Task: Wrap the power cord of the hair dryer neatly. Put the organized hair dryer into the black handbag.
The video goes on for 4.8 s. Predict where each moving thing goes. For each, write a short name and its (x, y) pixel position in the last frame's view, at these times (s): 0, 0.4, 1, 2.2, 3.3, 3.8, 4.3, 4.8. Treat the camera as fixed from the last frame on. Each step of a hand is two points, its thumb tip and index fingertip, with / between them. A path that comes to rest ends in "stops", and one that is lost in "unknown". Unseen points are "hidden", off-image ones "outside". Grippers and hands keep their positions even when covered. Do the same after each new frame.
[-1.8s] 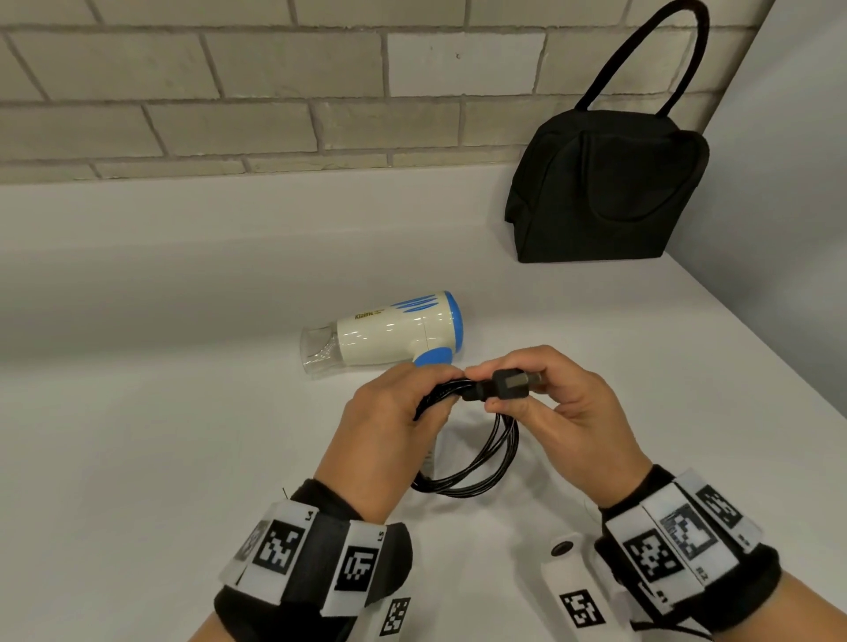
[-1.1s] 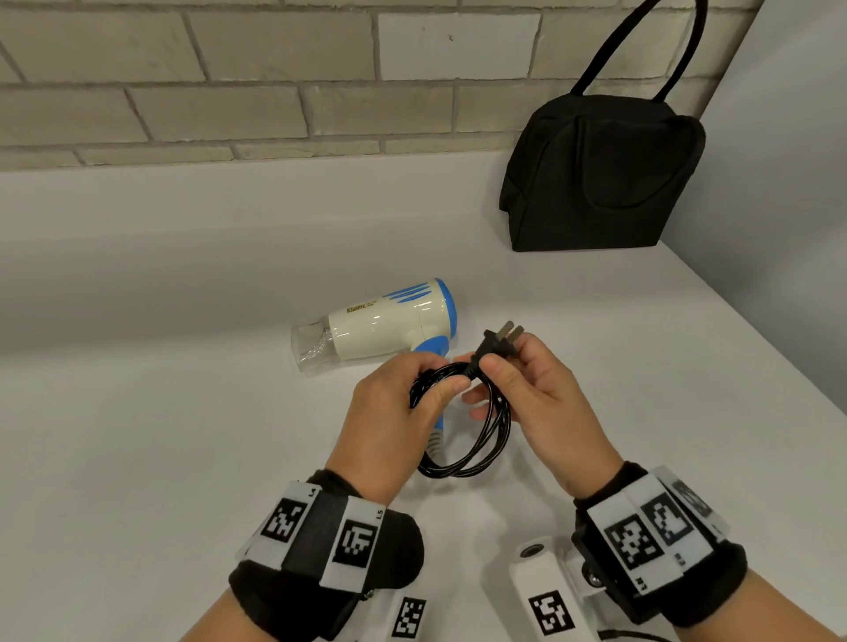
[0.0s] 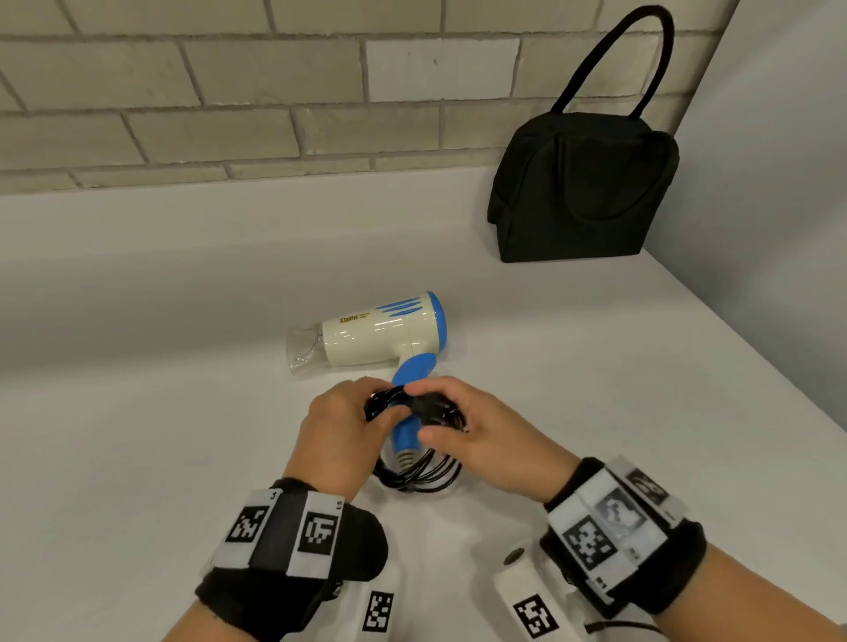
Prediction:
coiled black power cord: (416, 434) (387, 452) (464, 431) stops
black handbag: (580, 188) (580, 188) (574, 186) (641, 314) (613, 323) (609, 306) (601, 289) (622, 309)
left hand: (403, 396)/(398, 376) (376, 428)/(371, 396) (299, 451)/(289, 402) (560, 338)/(562, 285) (562, 330)/(573, 287) (512, 336)/(555, 289) (607, 271)/(670, 257) (724, 213)/(726, 205)
right hand: (415, 427)/(396, 383) (464, 408)/(443, 351) (603, 169)/(595, 134) outside (722, 261)/(723, 287) (801, 239)/(689, 266) (761, 203)/(756, 230) (728, 192)/(738, 223)

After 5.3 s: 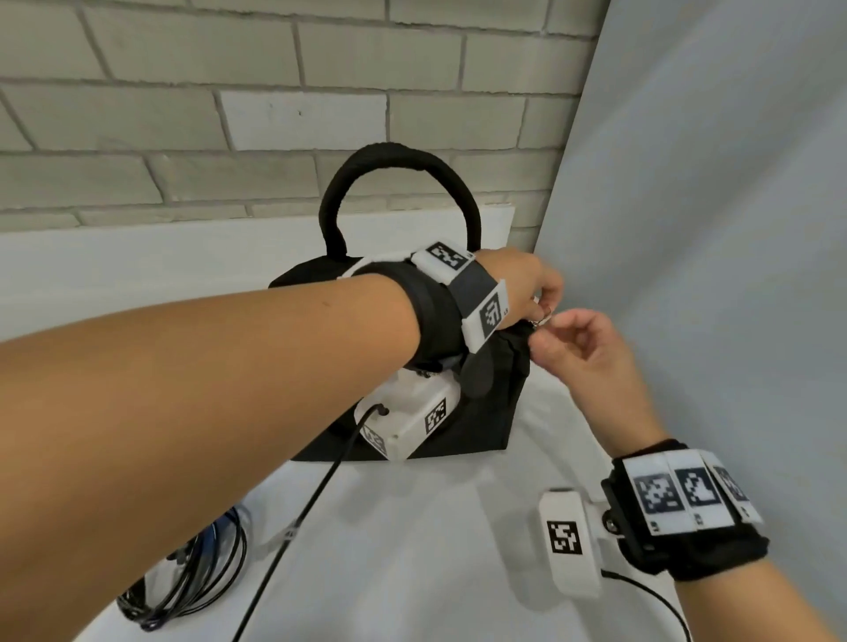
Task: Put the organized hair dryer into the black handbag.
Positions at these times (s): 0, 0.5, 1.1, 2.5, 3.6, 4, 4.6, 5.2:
white and blue hair dryer: (205, 543) (205, 543) (205, 543) (205, 543) (205, 543) (205, 543) (205, 543) (84, 430)
coiled black power cord: (188, 569) (188, 569) (188, 569) (188, 569) (188, 569) (188, 569) (188, 569) (172, 541)
black handbag: (443, 377) (421, 380) (424, 377) (431, 375) (402, 369) (426, 371) (444, 367) (444, 367)
left hand: (545, 302)/(546, 302) (506, 256)/(526, 276) (506, 256)/(523, 268) (261, 365)/(284, 367) (299, 276)/(317, 247) (326, 266)/(349, 252) (172, 527)/(181, 476) (214, 445)/(214, 472)
right hand: (520, 335)/(548, 323) (506, 337)/(534, 355) (527, 322)/(519, 341) (541, 317)/(526, 337) (424, 466)/(441, 488) (415, 345)/(414, 335) (178, 641)/(175, 541) (93, 567)/(188, 472)

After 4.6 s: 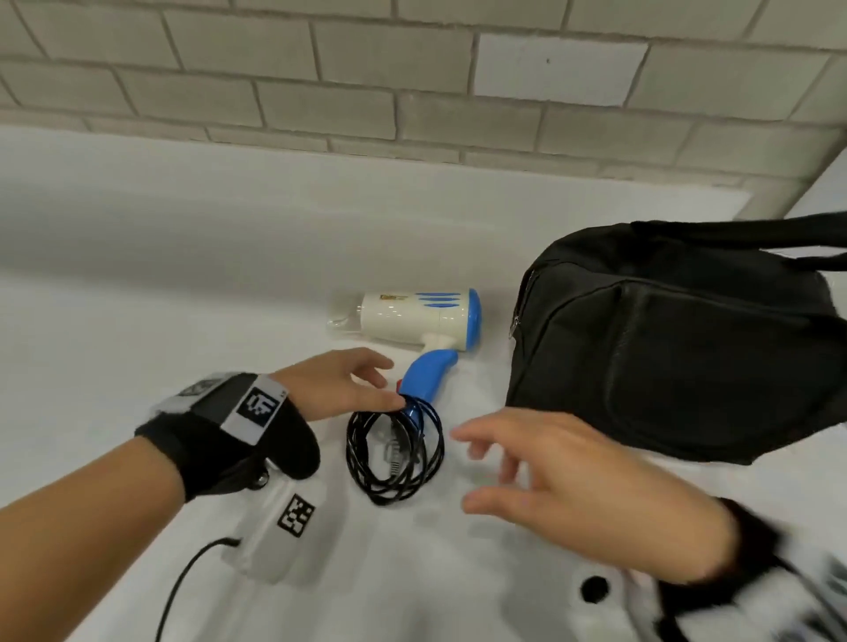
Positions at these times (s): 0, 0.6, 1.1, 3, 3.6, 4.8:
white and blue hair dryer: (421, 322) (407, 310) (389, 302) hidden (640, 287) (642, 277)
coiled black power cord: (394, 449) (395, 420) (418, 416) hidden (806, 338) (805, 318)
black handbag: (675, 344) (675, 344) (675, 344) hidden (640, 367) (634, 353)
left hand: (412, 408)/(398, 373) (425, 356)/(413, 379) (441, 353)/(432, 358) unknown
right hand: (449, 491)/(434, 417) (353, 417)/(404, 371) (409, 395)/(412, 403) unknown

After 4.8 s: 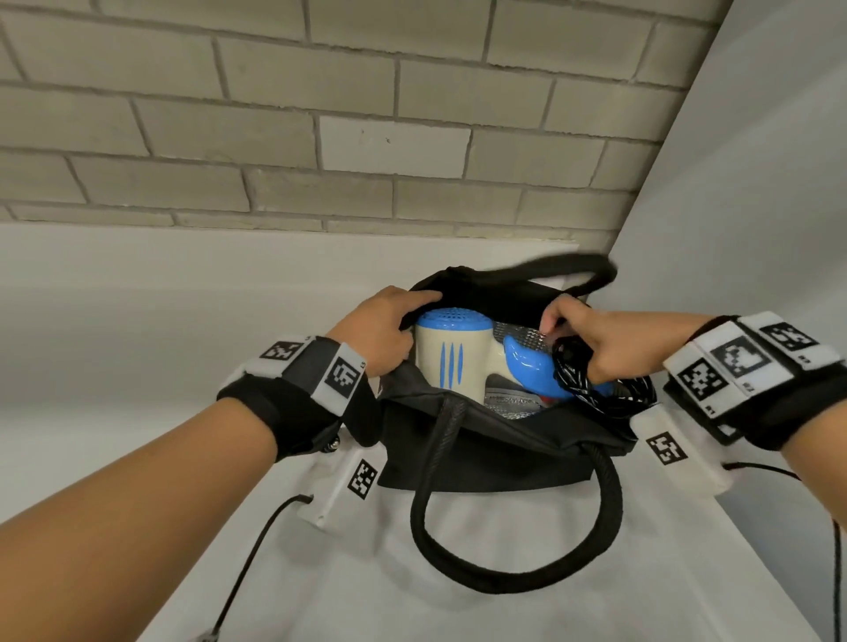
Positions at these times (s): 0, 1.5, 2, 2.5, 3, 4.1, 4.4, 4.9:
white and blue hair dryer: (466, 355) (434, 337) (434, 337) (434, 337) (434, 337) (434, 337) (434, 337) hidden
coiled black power cord: (598, 377) (595, 334) (586, 353) (578, 369) stops
black handbag: (500, 404) (504, 399) (505, 395) (508, 399) (504, 393) (527, 409) (509, 399) (500, 401)
left hand: (408, 328)/(439, 285) (550, 386)/(557, 389) (541, 347)/(543, 351) (540, 378)/(547, 383) (537, 380)/(544, 379) (525, 354)/(524, 356) (533, 379)/(539, 375) (498, 344)/(497, 346)
right hand: (574, 385)/(537, 338) (568, 305)/(555, 282) (577, 346)/(544, 340) (579, 361)/(569, 360) (587, 355)/(579, 330) (628, 397)/(628, 344) (586, 364)/(546, 311) (556, 302)/(542, 297)

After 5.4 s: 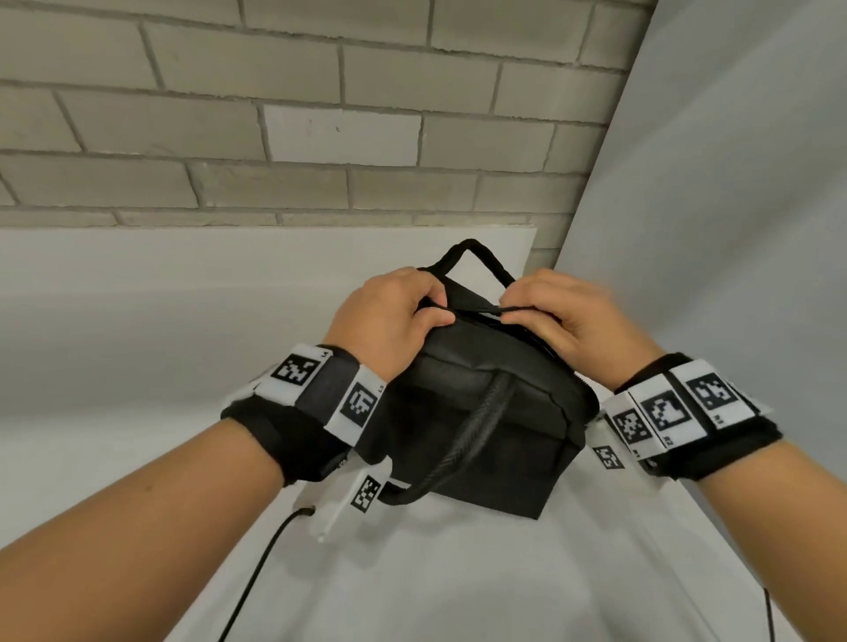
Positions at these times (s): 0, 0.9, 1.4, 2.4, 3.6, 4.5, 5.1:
black handbag: (483, 397) (462, 390) (437, 387) (383, 397) (398, 402) (371, 402) (368, 408)
left hand: (452, 302)/(448, 303) (430, 268)/(421, 258) (383, 380)/(363, 324) (289, 314)/(317, 307) (280, 390)/(267, 408) (265, 365)/(262, 354) (290, 365)/(279, 363)
right hand: (504, 310)/(492, 309) (546, 357)/(557, 291) (505, 346)/(499, 354) (437, 311)/(437, 323) (284, 388)/(267, 363) (244, 329)/(262, 331) (241, 330)/(259, 333)

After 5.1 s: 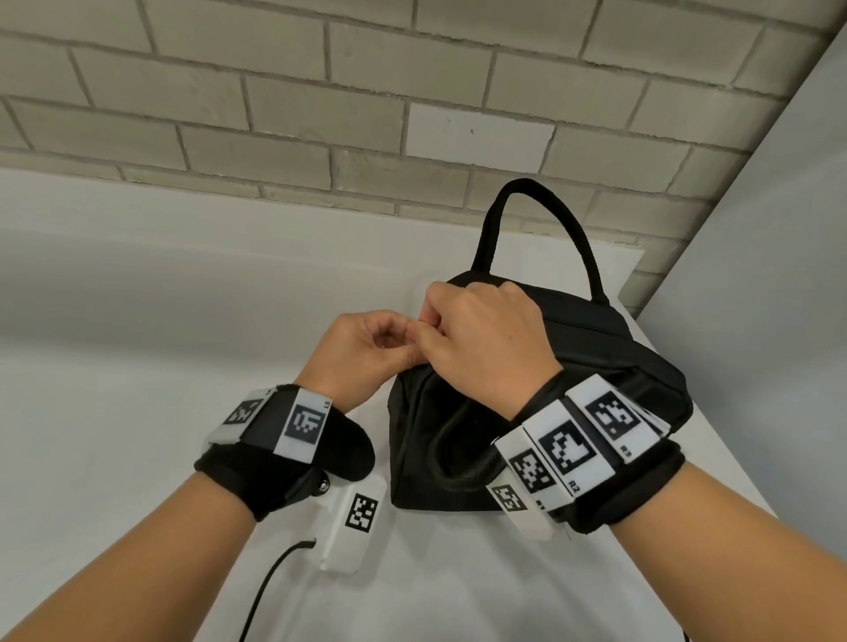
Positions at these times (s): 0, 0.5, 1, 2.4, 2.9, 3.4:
black handbag: (519, 397) (501, 396) (528, 390) (574, 409) (558, 414) (542, 409)
left hand: (433, 346)/(433, 342) (431, 341)/(423, 352) (414, 338)/(412, 344) (715, 321)/(637, 326) unknown
right hand: (411, 306)/(419, 312) (456, 272)/(464, 288) (631, 296)/(650, 320) (667, 347)/(668, 362) (668, 364)/(677, 383) (643, 393)/(643, 375)

